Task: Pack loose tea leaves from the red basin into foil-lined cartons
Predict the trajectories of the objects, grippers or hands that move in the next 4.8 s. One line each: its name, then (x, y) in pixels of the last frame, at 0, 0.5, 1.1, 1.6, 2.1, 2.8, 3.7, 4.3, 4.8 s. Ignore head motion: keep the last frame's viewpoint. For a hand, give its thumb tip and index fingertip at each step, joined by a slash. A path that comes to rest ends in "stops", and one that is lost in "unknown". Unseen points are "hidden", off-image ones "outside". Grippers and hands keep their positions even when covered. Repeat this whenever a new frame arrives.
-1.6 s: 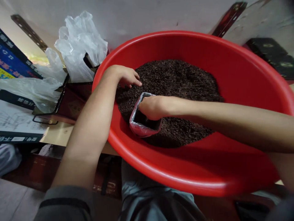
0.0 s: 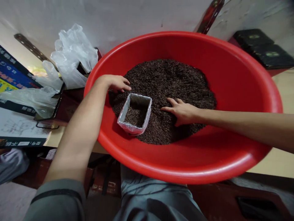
right hand: (175, 125)/(160, 109) (172, 116)/(161, 107) (170, 106)/(161, 98) (140, 110)/(126, 97) (137, 100)/(126, 97) (177, 103)/(157, 87) (172, 94)/(163, 90) (162, 89)/(157, 72) (137, 116)/(127, 110)

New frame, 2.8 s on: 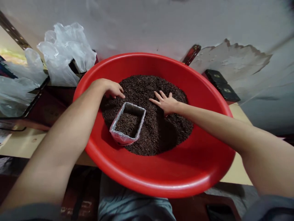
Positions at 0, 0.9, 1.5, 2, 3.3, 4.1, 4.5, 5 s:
left hand: (125, 98)/(124, 94) (124, 98)/(124, 94) (125, 98)/(124, 92) (124, 98)/(125, 94) (128, 121)/(134, 122) (116, 127)/(122, 133) (117, 124)/(126, 131) (103, 116)/(117, 117)
right hand: (165, 116)/(149, 99) (161, 107)/(154, 103) (155, 102)/(152, 87) (131, 126)/(122, 118) (149, 125)/(142, 107) (151, 128)/(141, 123) (151, 113)/(146, 111) (140, 112)/(137, 108)

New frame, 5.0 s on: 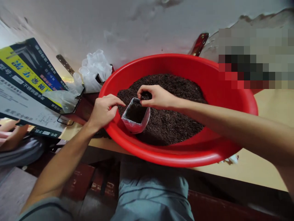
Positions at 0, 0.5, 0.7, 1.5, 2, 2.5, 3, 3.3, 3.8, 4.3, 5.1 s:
left hand: (115, 106)/(126, 107) (116, 114)/(124, 109) (130, 124)/(137, 113) (133, 121)/(135, 120) (132, 122)/(136, 118) (136, 128)/(143, 110) (141, 131)/(142, 110) (132, 121)/(129, 103) (141, 131)/(141, 110) (131, 124)/(128, 105) (147, 129)/(141, 102)
right hand: (143, 102)/(140, 99) (124, 102)/(125, 107) (143, 82)/(140, 92) (157, 105)/(162, 99) (136, 81)/(139, 87) (165, 94)/(172, 90) (157, 95)/(161, 99) (132, 86)/(136, 93) (166, 99)/(173, 95) (148, 88)/(150, 95) (172, 99)/(178, 94)

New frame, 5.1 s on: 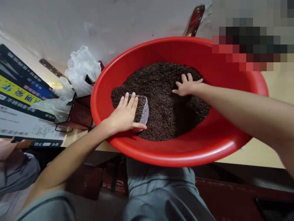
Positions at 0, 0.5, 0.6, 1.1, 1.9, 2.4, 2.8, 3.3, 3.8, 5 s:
red rectangular tea tin: (139, 115) (139, 115) (139, 115) (139, 115) (136, 114) (133, 113) (134, 114) (133, 120) stops
translucent plastic liner bag: (140, 111) (140, 111) (140, 111) (140, 111) (137, 113) (132, 110) (132, 110) (130, 106) (126, 103) (129, 101)
left hand: (146, 127)/(136, 99) (127, 122)/(120, 102) (128, 124)/(120, 104) (141, 119)/(130, 96) (145, 103)/(144, 90) (116, 117)/(120, 113) (120, 122)/(124, 120) (110, 115)/(117, 103) (99, 99)/(109, 92) (116, 104)/(113, 93)
right hand: (170, 90)/(175, 84) (152, 91)/(149, 88) (139, 94)/(135, 90) (151, 81)/(146, 81) (142, 109)/(140, 111) (144, 102)/(138, 101) (144, 106)/(141, 104) (143, 98)/(137, 93) (133, 89)/(129, 77) (135, 67)/(135, 64)

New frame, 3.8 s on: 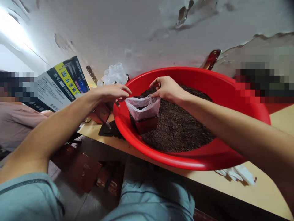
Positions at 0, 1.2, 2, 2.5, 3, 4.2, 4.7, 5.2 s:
translucent plastic liner bag: (143, 107) (146, 105) (144, 105) (150, 107) (147, 108) (142, 111) (141, 112) (146, 109)
left hand: (125, 99)/(132, 96) (137, 105)/(136, 98) (127, 113)/(128, 89) (143, 111)/(144, 112) (142, 111)/(147, 111) (144, 109)/(143, 111) (144, 107)/(141, 111) unknown
right hand: (151, 98)/(150, 89) (157, 83)/(158, 81) (169, 93)/(164, 80) (139, 118)/(143, 102) unknown

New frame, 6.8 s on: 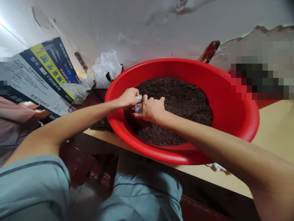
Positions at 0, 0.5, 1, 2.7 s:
left hand: (139, 101)/(139, 101) (138, 101)/(139, 102) (135, 107)/(137, 107) unknown
right hand: (134, 114)/(144, 102) (135, 115)/(137, 109) (135, 116)/(136, 107) (133, 119)/(134, 105)

